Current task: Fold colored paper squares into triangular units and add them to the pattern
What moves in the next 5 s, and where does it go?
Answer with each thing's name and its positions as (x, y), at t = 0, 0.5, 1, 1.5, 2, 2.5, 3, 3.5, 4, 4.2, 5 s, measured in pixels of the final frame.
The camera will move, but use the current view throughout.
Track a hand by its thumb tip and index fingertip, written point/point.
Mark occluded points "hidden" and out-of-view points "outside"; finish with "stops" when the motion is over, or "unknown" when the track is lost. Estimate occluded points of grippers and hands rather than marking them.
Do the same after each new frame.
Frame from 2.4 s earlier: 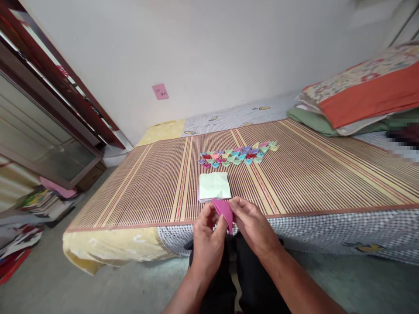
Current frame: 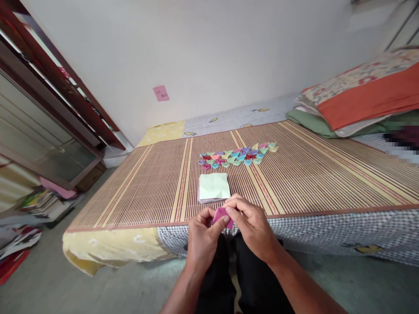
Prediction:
pink folded origami paper: (223, 216) (224, 219) (231, 225) (225, 218) (229, 217) (229, 214) (222, 205) (223, 204) (225, 206) stops
left hand: (230, 214)/(223, 223) (232, 215)/(224, 227) (232, 217)/(229, 227) (223, 207)/(222, 211) (221, 208)/(221, 220) (225, 207)/(223, 218) (216, 201)/(214, 211) (216, 201)/(217, 211) (218, 204)/(219, 213) (216, 200)/(216, 213) (224, 204)/(225, 214)
right hand: (228, 206)/(224, 216) (227, 210)/(224, 217) (227, 207)/(229, 218) (229, 206)/(232, 222) (231, 205)/(231, 214) (231, 207)/(236, 221) (237, 200)/(231, 208) (234, 200)/(232, 212) stops

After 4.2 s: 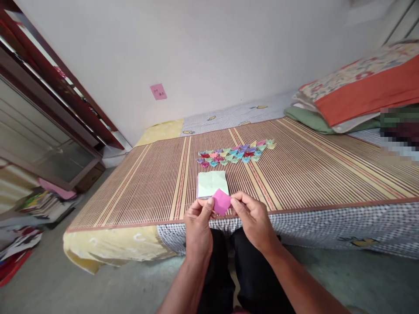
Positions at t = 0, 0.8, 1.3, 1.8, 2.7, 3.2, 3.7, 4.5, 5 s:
pink folded origami paper: (221, 201) (224, 202) (224, 201) (227, 214) (227, 212) (225, 212) (224, 212) (222, 211) (225, 213)
left hand: (213, 197)/(213, 210) (221, 201)/(221, 211) (221, 201)/(219, 204) (225, 207)/(222, 219) (223, 211)/(226, 210) (223, 217)/(224, 207) (222, 220)/(223, 210) (223, 219)/(221, 208) (223, 212)/(225, 218)
right hand: (231, 198)/(230, 208) (230, 198)/(231, 208) (229, 198)/(227, 205) (224, 203)/(225, 213) (232, 196)/(226, 197) (230, 220)/(222, 203) (234, 219)/(222, 204) (231, 213)/(228, 213) (231, 207)/(231, 215)

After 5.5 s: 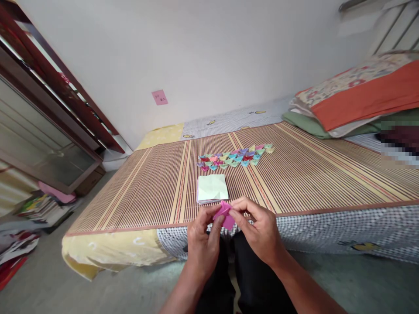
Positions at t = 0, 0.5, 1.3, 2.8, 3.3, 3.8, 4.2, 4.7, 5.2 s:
pink folded origami paper: (225, 215) (226, 218) (228, 223) (223, 214) (227, 219) (230, 220) (227, 224) (225, 223) (227, 218)
left hand: (223, 215)/(225, 207) (222, 215)/(224, 209) (223, 212)/(220, 208) (218, 206)/(224, 212) (228, 215)/(230, 219) (224, 213)/(229, 221) (228, 214)/(226, 222) (223, 210)/(222, 218) (228, 218)/(222, 217)
right hand: (233, 209)/(233, 217) (231, 208)/(234, 218) (229, 209)/(233, 216) (228, 209)/(232, 219) (228, 205)/(229, 214) (229, 203)/(232, 212) (224, 208)/(224, 214) (224, 213)/(231, 223) (230, 204)/(231, 215)

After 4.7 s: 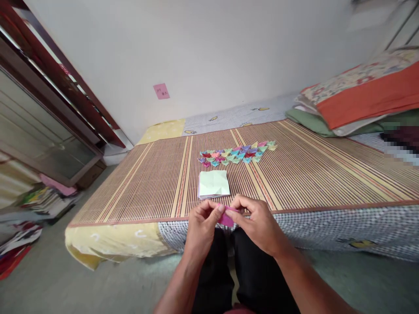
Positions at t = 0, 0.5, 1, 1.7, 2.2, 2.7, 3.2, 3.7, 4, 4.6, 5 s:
pink folded origami paper: (227, 217) (230, 213) (229, 208) (223, 201) (224, 204) (224, 203) (228, 204) (226, 205) (224, 206) (221, 204) (219, 200)
left hand: (226, 205)/(224, 212) (231, 212)/(224, 211) (226, 206)/(226, 214) (228, 208)/(223, 213) (224, 206)/(222, 204) (221, 204)/(221, 204) (214, 207)/(221, 207) (216, 211)/(221, 204) (214, 211)/(221, 204) (212, 209)/(217, 202) (209, 207)/(217, 202)
right hand: (226, 208)/(233, 218) (233, 199)/(233, 210) (231, 201)/(232, 207) (226, 206)/(226, 206) (231, 202)/(230, 210) (230, 204)/(228, 208) (236, 204)/(229, 204) (236, 206)/(227, 204) (235, 211)/(230, 203) (233, 204)/(231, 205) (230, 203)/(227, 207)

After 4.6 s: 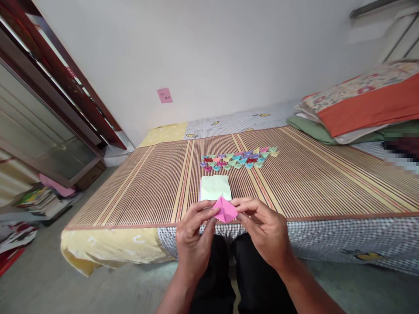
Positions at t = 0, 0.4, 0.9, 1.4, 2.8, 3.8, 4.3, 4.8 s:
left hand: (215, 216)/(221, 208) (212, 214)/(221, 208) (217, 213)/(221, 208) (219, 212)/(222, 208) (228, 217)/(227, 220) (220, 211)/(219, 219) (222, 211)/(221, 221) (228, 217)/(229, 226)
right hand: (237, 211)/(235, 212) (234, 210)/(231, 214) (233, 210)/(234, 217) (231, 210)/(233, 218) (228, 206)/(230, 216) (229, 211)/(231, 222) (228, 213)/(233, 226) (231, 207)/(231, 217)

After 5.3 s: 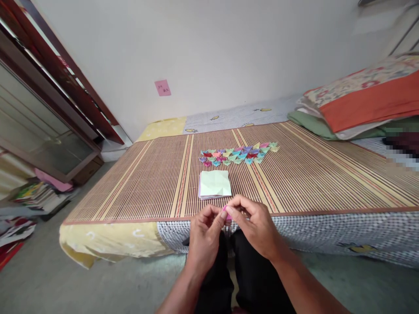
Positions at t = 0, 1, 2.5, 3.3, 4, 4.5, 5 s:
pink folded origami paper: (227, 214) (225, 218) (221, 211) (227, 216) (259, 270) (261, 278) (242, 255)
left hand: (228, 209)/(229, 218) (225, 210)/(222, 218) (226, 209)/(225, 205) (237, 217)/(227, 199) (263, 257)/(265, 277) (271, 290)/(264, 273) (247, 268)/(242, 252)
right hand: (227, 205)/(228, 215) (229, 212)/(239, 222) (232, 212)/(218, 209) (230, 212)/(228, 220) (249, 246)/(255, 258) (251, 249)/(254, 259) (252, 260)/(247, 258)

